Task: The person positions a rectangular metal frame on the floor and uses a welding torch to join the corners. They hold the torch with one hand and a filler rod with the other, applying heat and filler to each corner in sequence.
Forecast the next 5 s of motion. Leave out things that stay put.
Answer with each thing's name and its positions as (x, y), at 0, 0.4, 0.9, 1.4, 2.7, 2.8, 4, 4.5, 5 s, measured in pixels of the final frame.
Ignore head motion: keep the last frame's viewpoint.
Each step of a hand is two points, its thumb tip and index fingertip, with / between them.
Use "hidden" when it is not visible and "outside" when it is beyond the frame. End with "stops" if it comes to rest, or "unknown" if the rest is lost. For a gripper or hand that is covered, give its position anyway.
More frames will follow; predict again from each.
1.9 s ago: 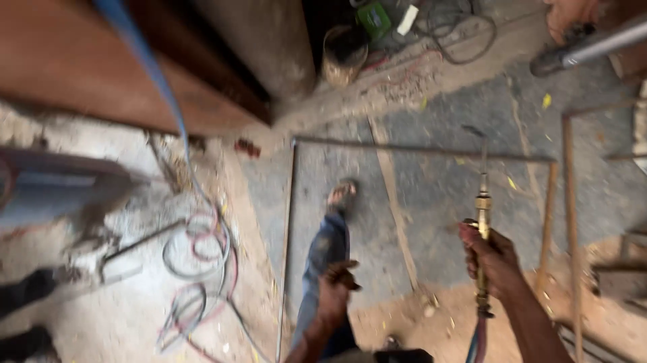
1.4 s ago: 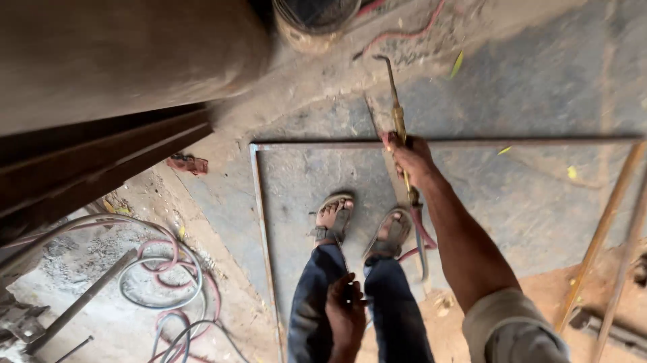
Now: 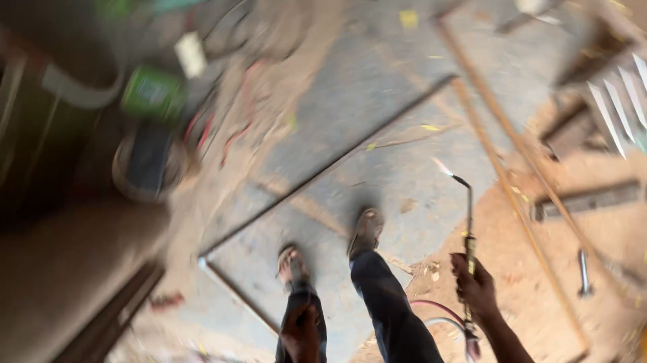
brass gas welding torch: (470, 247) (544, 257) (538, 199) (493, 155) (503, 193) (503, 192) (515, 145) (516, 154) (509, 148)
thin filler rod: hidden (294, 230) hidden hidden (380, 48) stops
rectangular metal tube frame: (394, 247) (394, 247) (394, 247) (394, 247) (427, 193) (428, 193) (443, 210) (455, 212) (459, 209)
left hand: (311, 299)/(307, 296) (303, 248)/(300, 242) (377, 101)/(374, 102) (404, 50)/(407, 37) (455, 142)/(459, 133) (455, 142)/(460, 133) (473, 146)/(468, 138) (481, 141)/(471, 152) (477, 149)/(468, 141)
right hand: (449, 247)/(441, 248) (532, 261)/(518, 258) (526, 203)/(514, 201) (482, 159)/(475, 156) (487, 196)/(481, 198) (487, 195)/(481, 197) (516, 160)/(511, 158) (522, 169)/(518, 171) (515, 165)/(511, 164)

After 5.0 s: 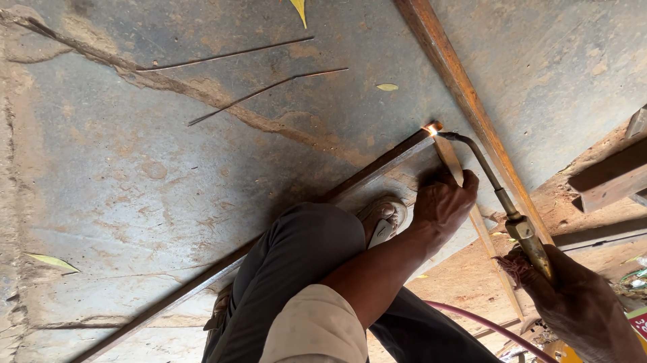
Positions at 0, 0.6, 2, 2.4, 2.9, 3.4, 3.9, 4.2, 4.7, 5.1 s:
left hand: (467, 198)/(456, 172) (463, 195)/(460, 167) (462, 194)/(458, 168) (450, 197)/(445, 169) (439, 194)/(450, 167) (443, 197)/(453, 168) (436, 191)/(439, 172) (443, 199)/(448, 173) (441, 191)/(445, 171) (437, 182)/(435, 180)

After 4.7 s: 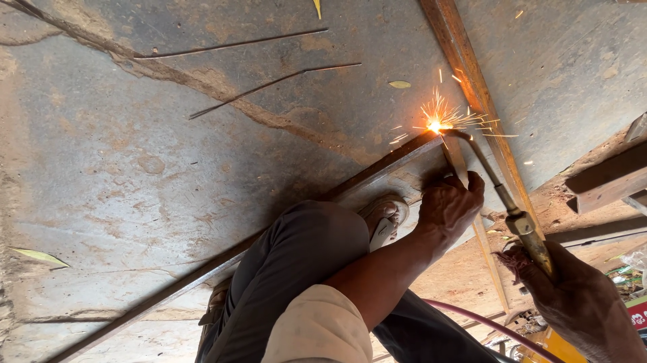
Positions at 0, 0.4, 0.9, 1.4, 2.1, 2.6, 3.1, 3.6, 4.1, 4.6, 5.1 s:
brass gas welding torch: (520, 224) (519, 223) (597, 264) (452, 270) (445, 261) (427, 250) (408, 232) (392, 223) (386, 221) (390, 223) (392, 224)
rectangular metal tube frame: (425, 232) (424, 232) (419, 228) (436, 231) (432, 223) (453, 234) (442, 221) (447, 226) (466, 240) (476, 243) (482, 246)
left hand: (443, 189)/(448, 169) (439, 181)/(438, 178) (474, 190)/(453, 185) (435, 183)/(447, 164) (418, 174)/(434, 150) (431, 178)/(459, 152) (419, 176)/(443, 153) (407, 174)/(433, 153) (409, 177)/(446, 154) (417, 176)/(456, 156) (419, 177)/(461, 157)
right hand: (524, 276)/(523, 257) (530, 280)/(523, 254) (576, 305)/(559, 281) (436, 294)/(423, 273) (425, 280)/(412, 258) (409, 264)/(400, 257) (401, 245)/(415, 236) (391, 241)/(405, 227) (385, 243)/(403, 229) (389, 245)/(407, 231) (391, 245)/(409, 234)

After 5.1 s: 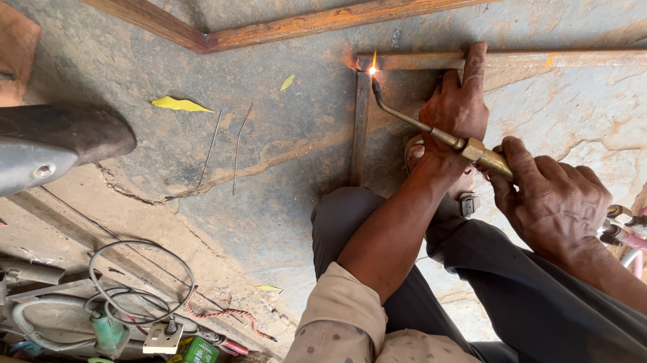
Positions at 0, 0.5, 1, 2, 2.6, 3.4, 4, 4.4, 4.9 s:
brass gas welding torch: (473, 150) (471, 151) (472, 151) outside outside outside outside outside outside
thin filler rod: (211, 146) (211, 146) (211, 146) (211, 146) (203, 155) (296, 150) (298, 108) (312, 100) (315, 98)
rectangular metal tube frame: (475, 131) (477, 132) (476, 131) (475, 140) (460, 192) stops
left hand: (475, 76)/(481, 19) (473, 83)/(480, 32) (479, 78)/(484, 19) (490, 68)/(492, 21) (241, 164)/(224, 150) (303, 161)/(295, 134) (297, 93)/(301, 83) (315, 90)/(319, 82) (320, 89)/(322, 80)
right hand: (487, 173)/(508, 146) (486, 173)/(504, 145) (487, 173)/(505, 148) outside/(635, 156) outside/(641, 127) outside outside outside (643, 58)/outside

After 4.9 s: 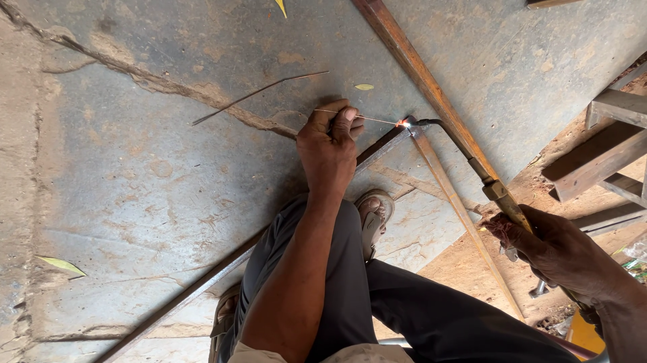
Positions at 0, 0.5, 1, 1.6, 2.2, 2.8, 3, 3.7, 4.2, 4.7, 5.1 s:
brass gas welding torch: (494, 191) (494, 193) (495, 192) (494, 192) (491, 193) (490, 193) (492, 192) (488, 192) (485, 191) (533, 201) (395, 216)
thin filler rod: (359, 117) (359, 117) (360, 116) (359, 117) (357, 117) (358, 117) (360, 117) (359, 116) (359, 117) (332, 110) (423, 152)
left hand: (351, 109)/(354, 104) (352, 110)/(355, 105) (351, 110)/(355, 105) (351, 111)/(355, 106) (350, 111)/(354, 106) (352, 111)/(355, 107) (353, 112)/(355, 106) (354, 112)/(356, 106) (352, 111)/(354, 105) (331, 111)/(326, 99) (399, 133)/(398, 121)
right hand: (500, 225)/(493, 230) (501, 227)/(496, 234) (501, 226)/(501, 235) (500, 227)/(499, 236) (500, 230)/(496, 236) (498, 229)/(496, 235) (499, 228)/(497, 235) (494, 229)/(494, 233) (495, 228)/(494, 231) (527, 237)/(501, 225) (385, 234)/(372, 226)

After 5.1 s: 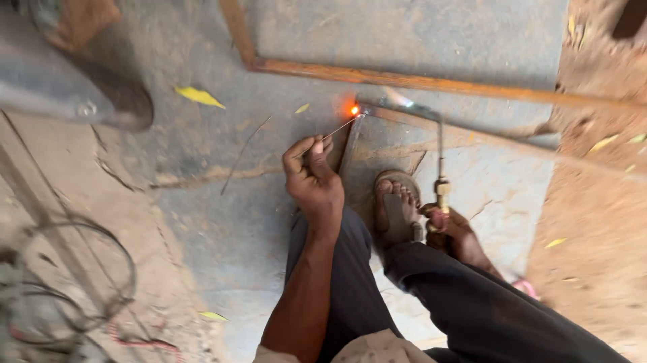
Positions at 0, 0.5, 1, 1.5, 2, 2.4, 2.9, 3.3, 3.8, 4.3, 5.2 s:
brass gas welding torch: (442, 189) (403, 187) (398, 186) (396, 187) (396, 188) (397, 188) (395, 187) (397, 187) (395, 188) (395, 187) (405, 188)
thin filler rod: (332, 133) (346, 132) (344, 130) (345, 130) (348, 131) (349, 132) (350, 133) (351, 133) (350, 133) (353, 134) (342, 130)
left hand: (316, 131)/(311, 123) (334, 123)/(328, 114) (328, 130)/(325, 121) (330, 128)/(326, 120) (333, 125)/(330, 118) (335, 124)/(332, 118) (335, 124)/(332, 116) (337, 124)/(334, 116) (338, 124)/(335, 116) (341, 123)/(338, 114) (329, 132)/(326, 125)
right hand: (438, 211)/(425, 210) (400, 209)/(389, 209) (394, 209)/(385, 211) (394, 209)/(384, 211) (392, 210)/(384, 214) (392, 209)/(388, 219) (393, 210)/(386, 216) (393, 208)/(384, 215) (393, 210)/(382, 214) (391, 210)/(382, 215) (394, 200)/(380, 204)

